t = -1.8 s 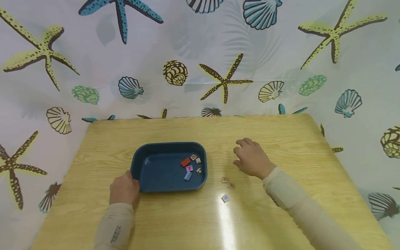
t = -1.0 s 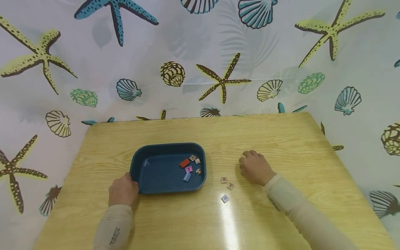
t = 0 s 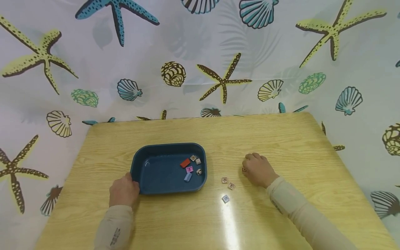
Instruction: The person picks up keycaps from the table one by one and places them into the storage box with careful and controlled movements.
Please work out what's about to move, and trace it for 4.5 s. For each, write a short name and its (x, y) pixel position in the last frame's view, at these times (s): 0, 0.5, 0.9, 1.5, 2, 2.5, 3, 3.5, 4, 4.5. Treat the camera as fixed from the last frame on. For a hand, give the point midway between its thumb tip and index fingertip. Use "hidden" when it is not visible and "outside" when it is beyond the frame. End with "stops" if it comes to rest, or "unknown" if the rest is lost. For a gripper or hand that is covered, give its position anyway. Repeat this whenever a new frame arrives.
tan square keycap: (233, 165) (228, 165) (206, 164) (193, 176) (196, 183) stops
right hand: (244, 168) (228, 166) (207, 163) (195, 164) (203, 162) (212, 162) (225, 169) (231, 180) (235, 180) (237, 179)

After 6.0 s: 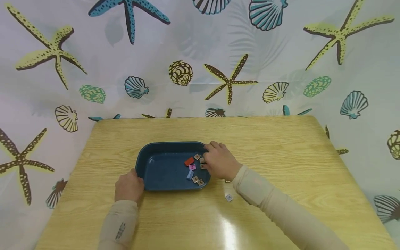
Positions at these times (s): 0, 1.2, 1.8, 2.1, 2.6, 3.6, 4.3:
tan square keycap: (227, 181) hidden hidden hidden hidden (200, 173) (201, 177)
right hand: (206, 161) (227, 172) (228, 176) (233, 176) (229, 172) (200, 160) (205, 160)

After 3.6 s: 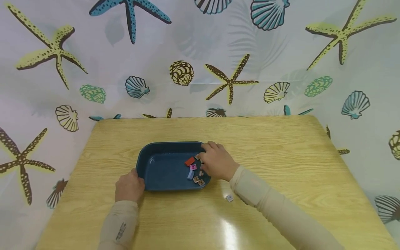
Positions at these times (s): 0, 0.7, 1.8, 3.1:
pale lavender keycap: (229, 198) (229, 198) hidden (226, 172)
right hand: (201, 160) (206, 161) (226, 189) (226, 171)

